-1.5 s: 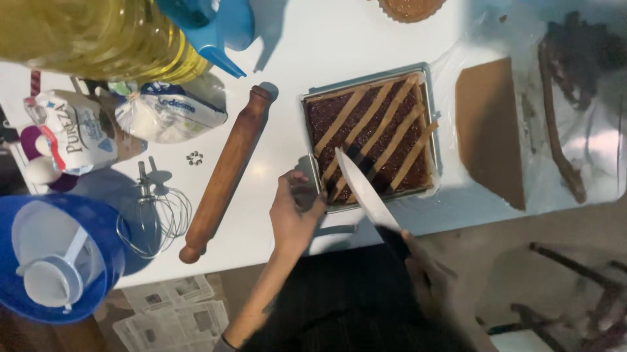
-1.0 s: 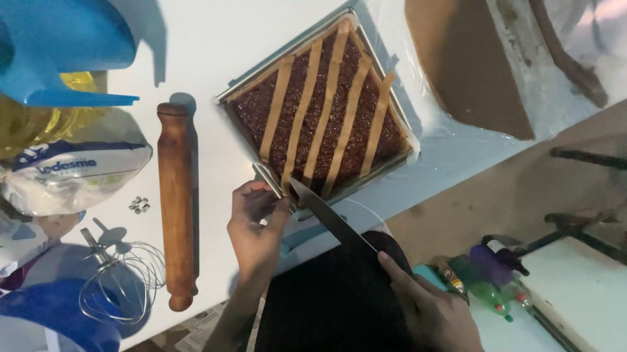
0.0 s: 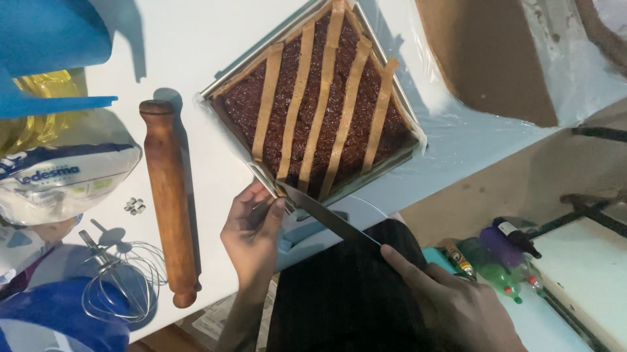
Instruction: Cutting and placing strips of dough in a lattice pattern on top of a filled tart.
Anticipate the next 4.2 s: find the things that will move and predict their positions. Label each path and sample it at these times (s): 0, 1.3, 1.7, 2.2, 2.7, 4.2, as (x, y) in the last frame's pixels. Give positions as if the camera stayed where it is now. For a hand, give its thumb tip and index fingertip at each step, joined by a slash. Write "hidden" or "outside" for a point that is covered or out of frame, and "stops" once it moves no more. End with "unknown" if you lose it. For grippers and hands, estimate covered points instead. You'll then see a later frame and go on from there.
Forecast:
large kitchen knife with black handle: (353, 235) (405, 264) (400, 271) (393, 257) (427, 262) outside
long thin dough strip: (296, 102) (281, 109) (277, 116) (291, 103) (299, 109) (287, 142)
left hand: (280, 203)/(263, 183) (287, 208)/(271, 192) (247, 211)/(234, 201) (265, 213)/(268, 190) (268, 212)/(271, 189) (408, 76)/(438, 4)
right hand: (412, 291)/(384, 239) (433, 277)/(406, 238) (408, 268)/(376, 234) (410, 255)/(375, 233) (421, 252)/(382, 231) (590, 102)/(614, 59)

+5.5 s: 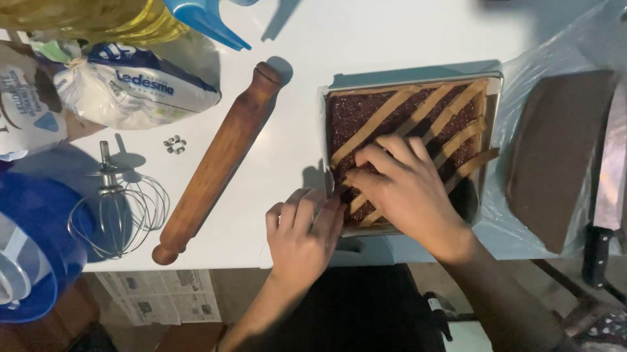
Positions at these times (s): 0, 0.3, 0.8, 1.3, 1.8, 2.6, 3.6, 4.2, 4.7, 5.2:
long thin dough strip: (405, 128) (391, 130) (401, 132) (415, 132) stops
left hand: (339, 208)/(331, 198) (346, 214)/(336, 195) (316, 203)/(312, 186) (325, 202)/(337, 183) (320, 202)/(339, 182) (319, 201)/(342, 175) (325, 193)/(336, 170) (316, 174)/(331, 157) (313, 179)/(329, 168) (312, 177)/(333, 165)
right hand: (364, 190)/(353, 177) (357, 188)/(351, 173) (357, 213)/(350, 192) (350, 225)/(345, 195) (348, 223)/(354, 186) (369, 199)/(382, 159) (432, 142)/(452, 95) (354, 200)/(359, 162) (340, 211)/(341, 171) (344, 208)/(345, 171)

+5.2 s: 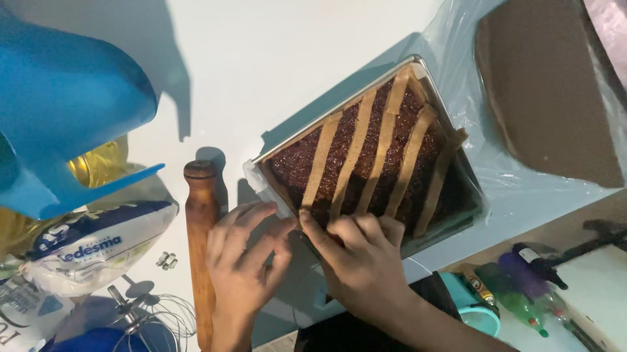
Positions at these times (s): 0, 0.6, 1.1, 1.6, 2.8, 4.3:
left hand: (279, 236)/(290, 219) (280, 235)/(290, 219) (278, 232)/(285, 215) (312, 244)/(317, 224) (369, 245)/(364, 209) (341, 249)/(337, 240)
right hand: (327, 249)/(306, 218) (345, 183)/(324, 134) (398, 186)/(389, 141) (424, 223)/(417, 188) (451, 123)/(485, 103) (417, 230)/(434, 214)

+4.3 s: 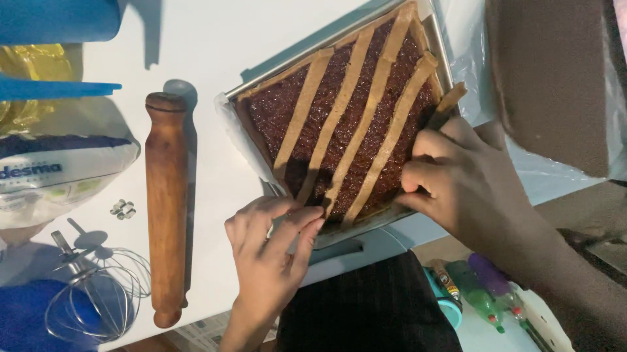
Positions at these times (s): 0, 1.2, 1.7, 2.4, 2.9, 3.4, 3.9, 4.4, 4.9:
large kitchen knife with black handle: outside outside outside outside outside outside outside (582, 172) (432, 238)
left hand: (319, 224)/(316, 212) (311, 261)/(324, 238) (322, 263)/(323, 245) (343, 258)/(330, 232) (351, 261)/(336, 226) (371, 243)/(360, 213) (379, 210)/(375, 182) (396, 83)/(418, 53) (423, 43)/(432, 35)
right hand: (398, 208)/(415, 192) (338, 239)/(350, 218) (325, 235)/(333, 218) (466, 179)/(458, 167) (536, 192)/(534, 165) (586, 154)/outside (622, 162)/(611, 167) (547, 259)/(545, 223) (426, 312)/(435, 274)

